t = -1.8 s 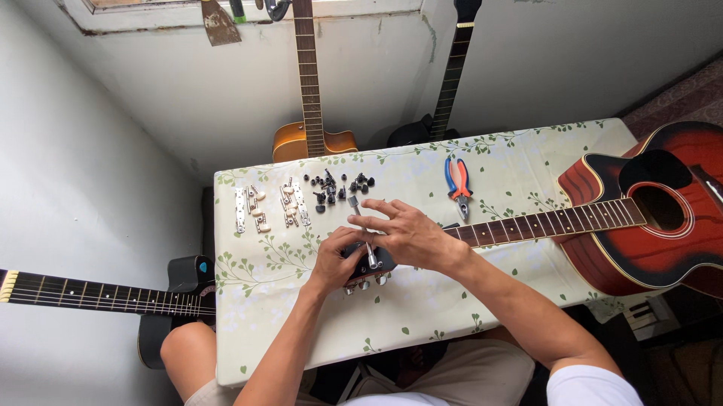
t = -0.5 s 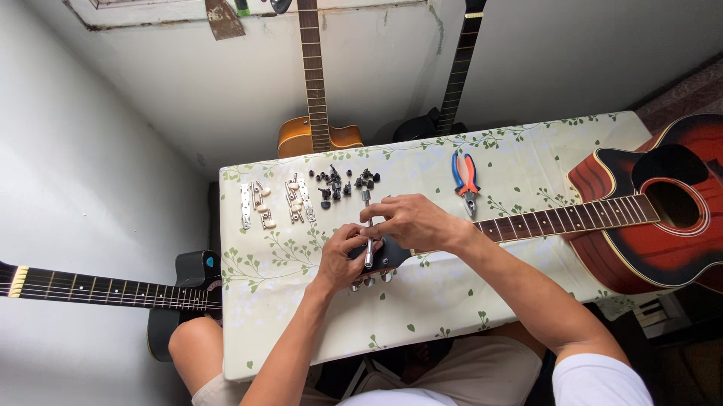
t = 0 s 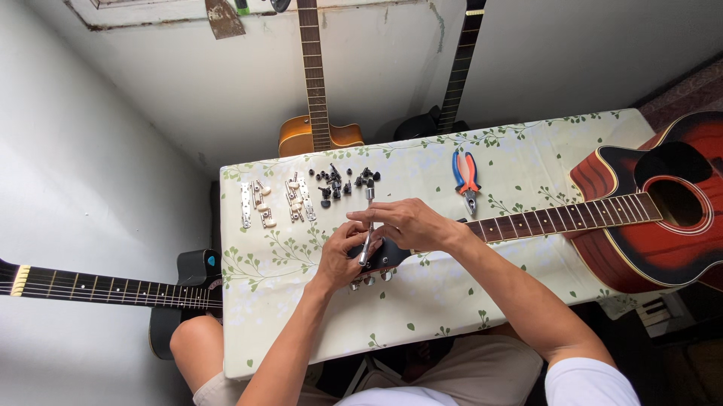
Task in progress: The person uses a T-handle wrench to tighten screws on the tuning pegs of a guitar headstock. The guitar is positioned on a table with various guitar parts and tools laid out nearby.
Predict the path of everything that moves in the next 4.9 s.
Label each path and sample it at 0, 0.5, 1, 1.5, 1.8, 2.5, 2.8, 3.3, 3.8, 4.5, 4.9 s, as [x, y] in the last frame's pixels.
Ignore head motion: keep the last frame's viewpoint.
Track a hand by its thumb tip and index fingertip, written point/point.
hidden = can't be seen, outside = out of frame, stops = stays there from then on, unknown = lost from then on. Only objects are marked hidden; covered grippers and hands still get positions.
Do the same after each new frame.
right hand: [372, 231]/[355, 220] [369, 234]/[355, 221] [368, 233]/[353, 219] [367, 234]/[369, 228] [364, 227]/[368, 226] [386, 225]/[366, 240] [378, 229]/[362, 235] [377, 223]/[376, 235] [375, 223]/[375, 235] [374, 219]/[374, 232] [380, 221]/[368, 233]

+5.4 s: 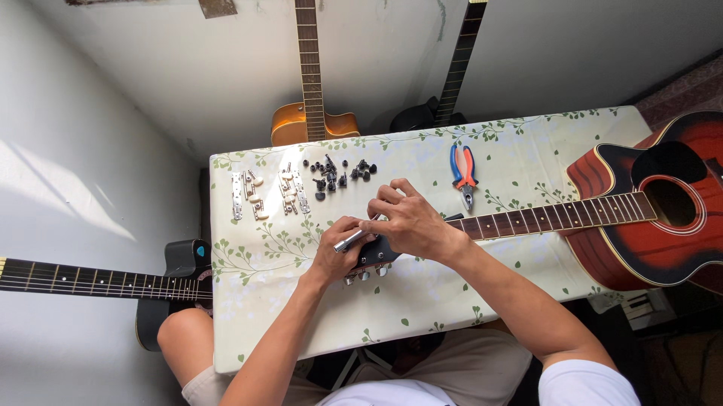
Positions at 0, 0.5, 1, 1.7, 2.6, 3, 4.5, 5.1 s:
silver three-way socket wrench: [366, 229] [366, 227] [363, 228] [425, 204] [462, 264] [456, 262] [358, 227] [350, 230]
left hand: [372, 232]/[372, 237] [375, 233]/[375, 231] [371, 233]/[371, 236] [372, 239]/[375, 235] [355, 235]/[357, 235] [350, 243]/[359, 231] [348, 248]/[354, 240] [349, 249]/[352, 239]
right hand: [380, 215]/[367, 229] [379, 214]/[363, 227] [376, 216]/[367, 227] [428, 207]/[426, 203] [461, 267]/[454, 267] [454, 269]/[447, 266] [358, 233]/[354, 226] [351, 233]/[347, 229]

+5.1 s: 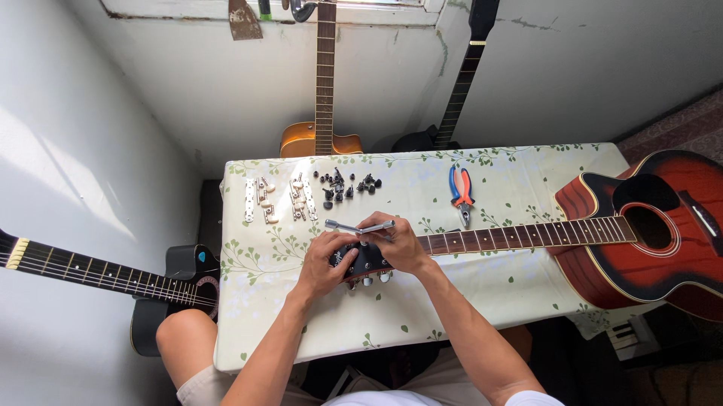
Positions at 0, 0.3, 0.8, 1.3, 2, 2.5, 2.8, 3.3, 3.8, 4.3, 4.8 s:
left hand: [357, 250]/[360, 241] [366, 245]/[363, 240] [364, 245]/[362, 242] [366, 243]/[366, 235] [365, 239]/[369, 227] [369, 240]/[366, 237] stops

